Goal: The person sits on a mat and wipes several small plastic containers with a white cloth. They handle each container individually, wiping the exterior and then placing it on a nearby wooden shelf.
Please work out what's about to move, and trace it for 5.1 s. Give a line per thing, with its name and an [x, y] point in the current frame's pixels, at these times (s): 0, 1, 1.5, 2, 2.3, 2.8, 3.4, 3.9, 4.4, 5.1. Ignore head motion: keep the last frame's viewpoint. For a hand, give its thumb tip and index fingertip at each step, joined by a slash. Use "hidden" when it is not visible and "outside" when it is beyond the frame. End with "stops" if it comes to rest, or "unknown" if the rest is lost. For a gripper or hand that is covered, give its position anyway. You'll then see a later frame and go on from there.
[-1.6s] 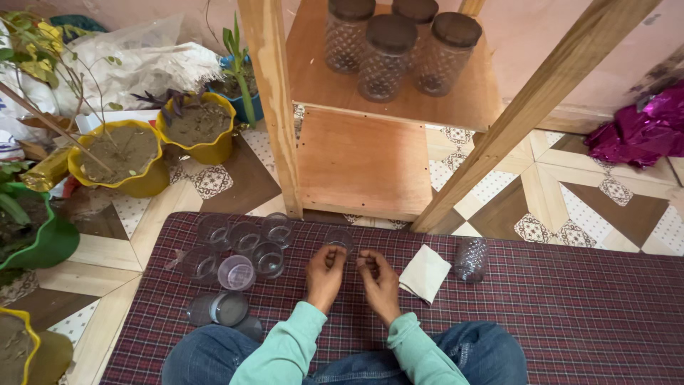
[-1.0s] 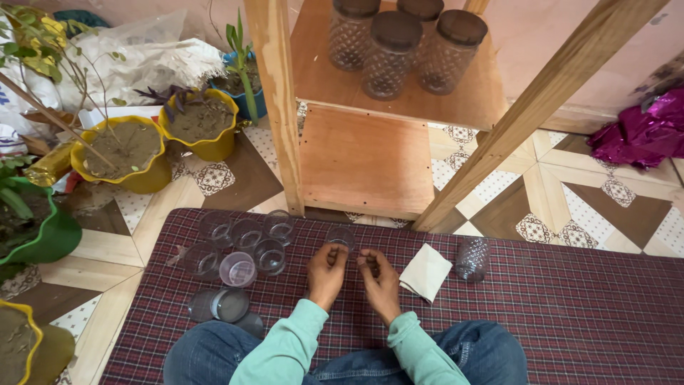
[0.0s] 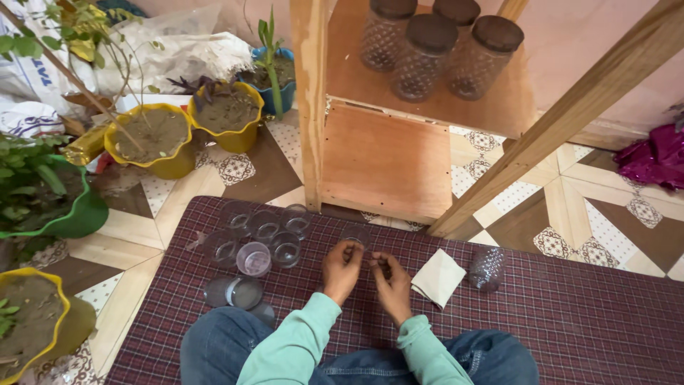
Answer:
small clear textured plastic jar: [354, 236] [354, 236] [343, 240] [344, 248] [341, 254] [344, 264] [342, 274] [340, 277] [342, 277] [347, 270]
dark round jar lid: hidden hidden [349, 285] [386, 269] [382, 265] [379, 269] [363, 279] [359, 282] [360, 281] [370, 270]
left hand: [359, 247]/[358, 248] [358, 268]/[352, 246] [354, 247]/[337, 241] [342, 241]/[336, 213] [338, 244]/[345, 226] [348, 268]/[346, 242] [343, 254]/[342, 253] [341, 253]/[343, 252] [344, 252]/[344, 255] [347, 252]/[345, 248]
right hand: [375, 264]/[376, 255] [340, 322]/[342, 303] [348, 305]/[357, 292] [378, 286]/[394, 253] [370, 284]/[391, 247] [364, 291]/[385, 246] [351, 301]/[360, 262] [352, 301]/[356, 266] [352, 304]/[357, 265] [362, 288]/[372, 250]

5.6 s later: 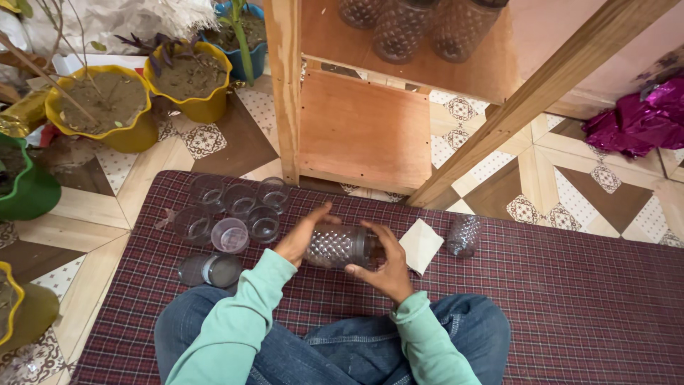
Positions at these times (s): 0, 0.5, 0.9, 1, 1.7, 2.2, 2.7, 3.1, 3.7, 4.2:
small clear textured plastic jar: [333, 246] [349, 236] [351, 236] [350, 237] [353, 221] [341, 217] [339, 219] [334, 231] [354, 232] [350, 242]
dark round jar lid: [361, 247] [376, 241] [378, 241] [377, 242] [384, 221] [361, 209] [358, 208] [361, 210] [366, 212] [362, 219]
white folded cloth: [420, 245] [420, 245] [420, 245] [420, 245] [420, 245] [422, 238] [379, 240] [340, 219] [379, 215] [335, 222]
left hand: [327, 204]/[341, 223] [345, 227]/[348, 217] [343, 219]/[348, 219] [343, 218]/[348, 218] [352, 231]/[337, 202] [348, 227]/[332, 208] [345, 225]/[331, 213] [324, 210]/[327, 204] [354, 233]/[344, 207] [321, 207]/[339, 203]
right hand: [347, 268]/[364, 224] [385, 234]/[374, 229] [377, 235]/[374, 230] [375, 235]/[373, 231] [375, 235]/[391, 216] [396, 244]/[419, 234] [377, 237]/[384, 238] [340, 257]/[345, 247] [366, 237]/[368, 218] [354, 255]/[347, 232]

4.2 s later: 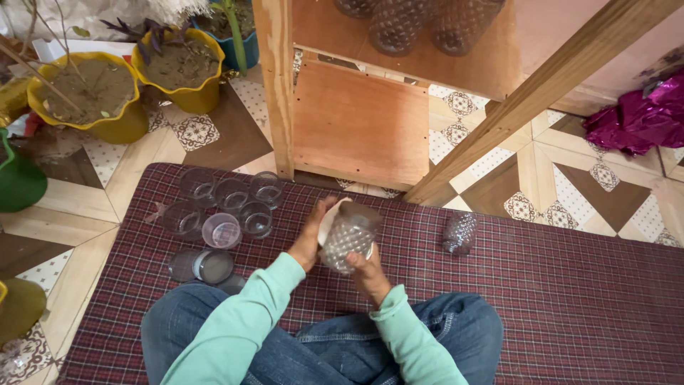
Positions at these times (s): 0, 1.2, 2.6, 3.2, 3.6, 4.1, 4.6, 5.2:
dark round jar lid: [360, 216] [364, 226] [358, 226] [346, 214] [339, 214] [331, 220] [323, 226] [344, 215]
white folded cloth: [332, 219] [346, 211] [321, 207] [334, 205] [327, 205] [334, 219] [320, 225] [325, 226]
left hand: [319, 203]/[337, 199] [345, 219]/[350, 209] [309, 191]/[317, 191] [340, 211]/[350, 210] [344, 220]/[344, 199] [349, 219]/[337, 218] [329, 205]/[342, 221] [317, 196]/[353, 206]
right hand: [352, 253]/[345, 229] [345, 238]/[378, 208] [336, 249]/[377, 204] [330, 250]/[365, 208] [327, 252]/[361, 214] [329, 266]/[342, 226] [330, 262]/[342, 224] [337, 249]/[364, 217]

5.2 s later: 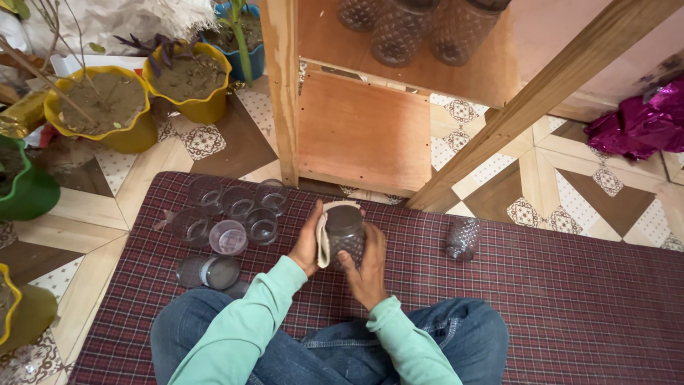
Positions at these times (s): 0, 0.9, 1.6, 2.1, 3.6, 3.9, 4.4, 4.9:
small clear textured plastic jar: [345, 240] [346, 238] [344, 234] [349, 244] [336, 245] [340, 240] [345, 233] [338, 222]
dark round jar lid: [344, 219] [351, 234] [354, 248] [369, 237] [361, 251] [364, 250] [361, 247] [358, 240]
left hand: [317, 201]/[353, 210] [325, 209]/[333, 224] [312, 201]/[340, 210] [339, 224]/[351, 219] [318, 200]/[346, 207] [318, 201]/[348, 208] [324, 206]/[343, 215] [301, 202]/[320, 205]
right hand: [337, 253]/[364, 221] [329, 255]/[370, 220] [332, 250]/[364, 223] [350, 258]/[355, 224] [327, 266]/[362, 227] [327, 260]/[369, 227] [331, 253]/[370, 223] [345, 251]/[349, 224]

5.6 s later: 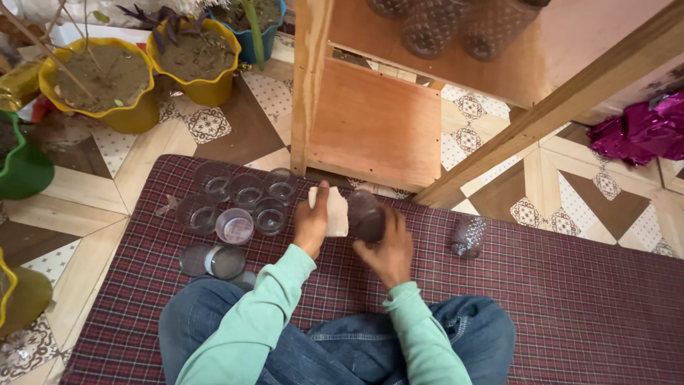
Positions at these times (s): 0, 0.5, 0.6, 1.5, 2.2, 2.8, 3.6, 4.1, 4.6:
small clear textured plastic jar: [363, 214] [417, 166] [418, 165] [422, 161] stops
dark round jar lid: [369, 226] [423, 154] [427, 153] stops
white folded cloth: [332, 212] [339, 211] [341, 213] [345, 217] [370, 238] [363, 262] [344, 282] stops
dark round jar lid: [228, 262] [228, 262] [228, 262] [228, 262] [228, 262] hidden hidden hidden [381, 258]
left hand: [324, 186]/[335, 201] [340, 187]/[336, 196] [348, 191]/[335, 199] [348, 195]/[350, 203] [352, 206]/[340, 211] [278, 195]/[264, 181] [234, 178]/[223, 172] [290, 206]/[279, 193] [301, 207]/[282, 193]
right hand: [358, 241]/[384, 205] [407, 164]/[432, 150] [417, 160]/[432, 150] [412, 174]/[435, 147] [383, 238]/[384, 232] [372, 242]/[372, 229] [278, 288]/[285, 273] [273, 275]/[279, 269] [393, 249]/[382, 242]

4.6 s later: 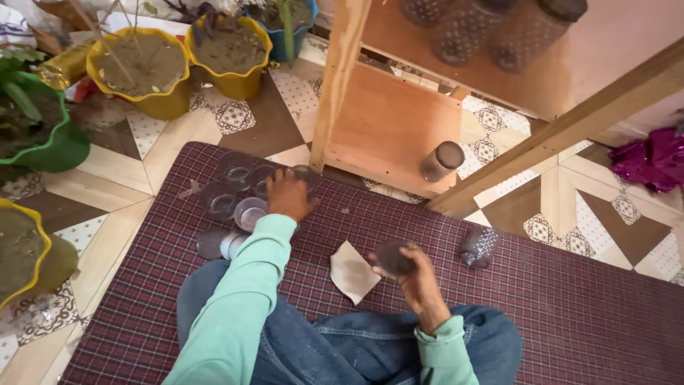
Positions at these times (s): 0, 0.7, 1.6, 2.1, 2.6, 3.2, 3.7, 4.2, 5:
white folded cloth: [353, 272] [353, 272] [353, 272] [353, 272] [353, 272] [353, 272] [353, 272] [345, 275] [381, 229]
small clear textured plastic jar: [305, 181] [339, 195] [366, 265] [385, 240] [387, 249] [388, 246] [389, 228] [372, 199] [362, 214]
dark round jar lid: [393, 258] [401, 250] [384, 253] [416, 248] [419, 252] [418, 249] [365, 221] [383, 173] hidden
left hand: [317, 203]/[300, 187] [344, 199]/[326, 174] [376, 282]/[390, 199] [382, 244]/[379, 214] [374, 232]/[377, 229] [381, 233]/[375, 224] [380, 225]/[365, 204] [366, 211]/[358, 175] [365, 210]/[357, 196]
right hand: [406, 250]/[396, 242] [413, 240]/[404, 229] [374, 256]/[384, 232] [416, 246]/[414, 228] [414, 262]/[418, 233] [417, 253]/[414, 233] [428, 245]/[399, 232] [354, 281]/[359, 262] [380, 254]/[390, 230]

